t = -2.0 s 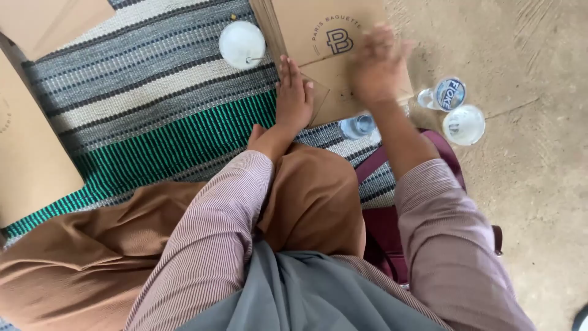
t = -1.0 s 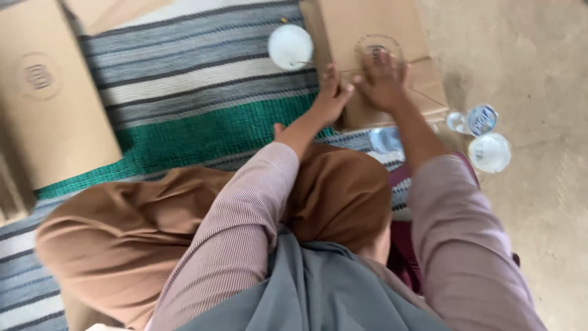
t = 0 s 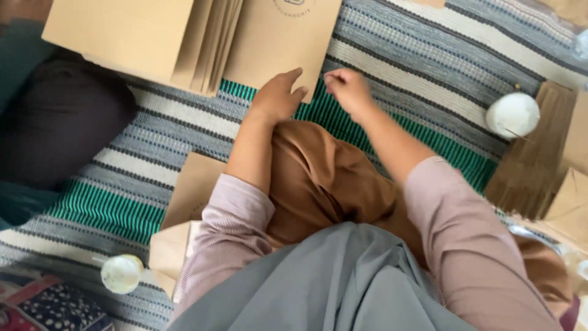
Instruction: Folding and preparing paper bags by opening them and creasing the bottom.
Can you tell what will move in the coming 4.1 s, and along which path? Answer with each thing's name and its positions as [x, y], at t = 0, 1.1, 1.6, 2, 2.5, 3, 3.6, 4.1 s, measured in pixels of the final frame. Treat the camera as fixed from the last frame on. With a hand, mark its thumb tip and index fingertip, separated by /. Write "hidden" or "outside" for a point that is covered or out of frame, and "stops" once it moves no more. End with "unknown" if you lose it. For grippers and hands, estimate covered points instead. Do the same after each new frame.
brown paper bag with printed logo: [280, 44] [344, 24] [551, 107] [574, 175] [525, 157] [514, 145] [547, 197] [555, 213]
left hand: [304, 87]/[300, 69] [293, 83]/[306, 86] outside [558, 239]/outside [502, 174]/[507, 169] [475, 178]/[467, 162] [487, 197]/[506, 204] [516, 247]/[553, 253]
right hand: [327, 78]/[326, 75] [409, 43]/[407, 44] [495, 189]/outside [530, 224]/outside [541, 208]/[557, 197] outside outside/[574, 184] [561, 211]/[510, 172]

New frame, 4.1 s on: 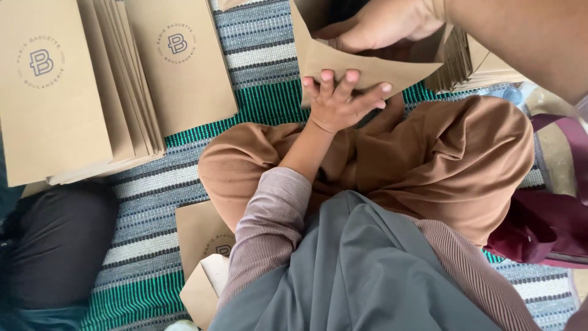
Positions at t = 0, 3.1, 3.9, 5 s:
brown paper bag with printed logo: [367, 64] [334, 54] [340, 49] [344, 46]
left hand: [388, 108]/[387, 89] [344, 86]/[328, 38] [334, 79]/[316, 40] [336, 84]/[318, 35]

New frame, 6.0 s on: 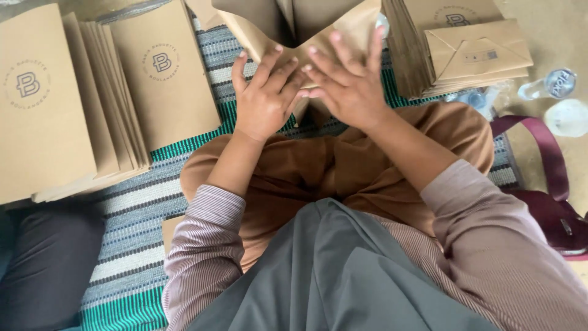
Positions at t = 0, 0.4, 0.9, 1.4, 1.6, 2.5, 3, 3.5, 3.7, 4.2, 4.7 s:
brown paper bag with printed logo: [303, 41] [291, 43] [307, 43] [299, 44] [297, 46] [307, 56] [301, 60] [304, 55] [305, 54] [303, 58] [312, 60]
left hand: [309, 85]/[300, 73] [304, 96]/[294, 83] [301, 89]/[298, 79] [292, 81]/[302, 72] [265, 71]/[272, 58] [301, 86]/[292, 69] [303, 89]/[297, 74] [306, 95]/[304, 83] [308, 95]/[307, 86] [303, 108]/[302, 101] [332, 116]/[329, 107]
right hand: [303, 95]/[304, 65] [323, 89]/[319, 62] [336, 93]/[339, 63] [357, 22]/[327, 6] [360, 22]/[348, 21] [355, 51]/[339, 47] [358, 53]/[353, 49] [311, 73]/[325, 85] [306, 78]/[325, 87] [323, 89]/[346, 76] [346, 52]/[349, 27]

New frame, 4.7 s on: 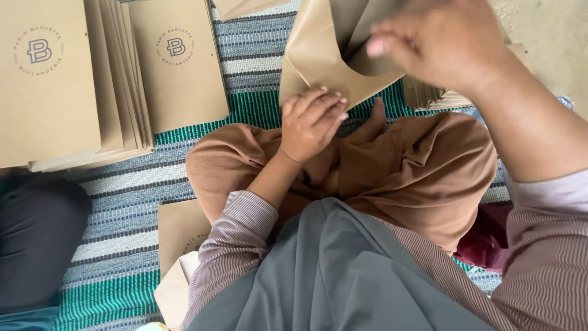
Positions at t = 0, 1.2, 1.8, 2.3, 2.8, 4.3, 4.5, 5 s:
brown paper bag with printed logo: [335, 55] [371, 87] [369, 88] [350, 64] [355, 37] [348, 63] [348, 55] [353, 66]
left hand: [348, 112]/[346, 103] [313, 72]/[315, 53] [305, 74]/[311, 60] [281, 52]/[286, 42] [326, 103]/[318, 80] [307, 98]/[302, 88] [322, 105]/[336, 99] [353, 133]/[356, 101]
right hand: [371, 50]/[374, 28] [331, 54]/[318, 26] [311, 64]/[325, 53] unknown

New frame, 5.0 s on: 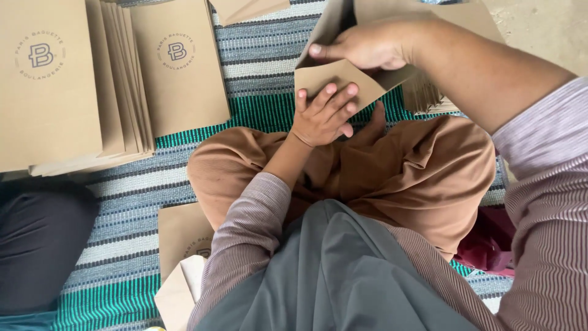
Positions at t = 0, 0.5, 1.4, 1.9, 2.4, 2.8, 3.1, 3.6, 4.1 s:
brown paper bag with printed logo: [354, 69] [348, 73] [342, 61] [336, 62] [319, 63] [338, 67] [342, 68] [337, 68] [312, 60]
left hand: [353, 135]/[357, 103] [365, 119]/[367, 103] [360, 118]/[362, 87] [360, 120]/[356, 84] [341, 118]/[334, 77] [341, 122]/[333, 72] [335, 117]/[325, 68] [329, 115]/[324, 69] [325, 107]/[314, 70]
right hand: [306, 48]/[313, 77] [306, 46]/[309, 100] [311, 24]/[302, 60] [298, 54]/[297, 41] [325, 66]/[334, 37] [338, 20]/[337, 44] [328, 74]/[323, 76] [327, 76]/[321, 80] [352, 33]/[348, 35]

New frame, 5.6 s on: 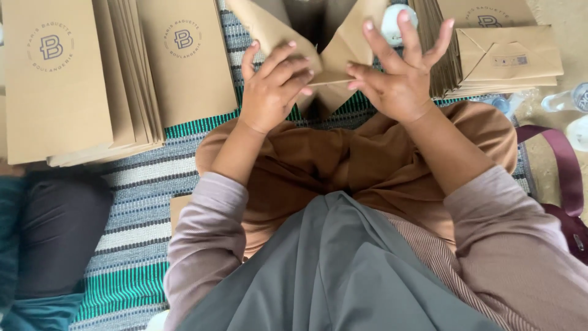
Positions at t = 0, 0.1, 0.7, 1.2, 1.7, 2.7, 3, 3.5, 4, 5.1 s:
brown paper bag with printed logo: [317, 51] [322, 51] [325, 35] [313, 23] [305, 23] [374, 65] [385, 81] [378, 74] [375, 76] [369, 82]
left hand: [321, 89]/[319, 83] [318, 88]/[317, 82] [284, 67]/[294, 20] [328, 66]/[316, 35] [323, 61]/[323, 42] [382, 114]/[387, 101] [352, 95]/[310, 57] [338, 80]/[316, 45] [334, 82]/[320, 51] [312, 89]/[318, 75]

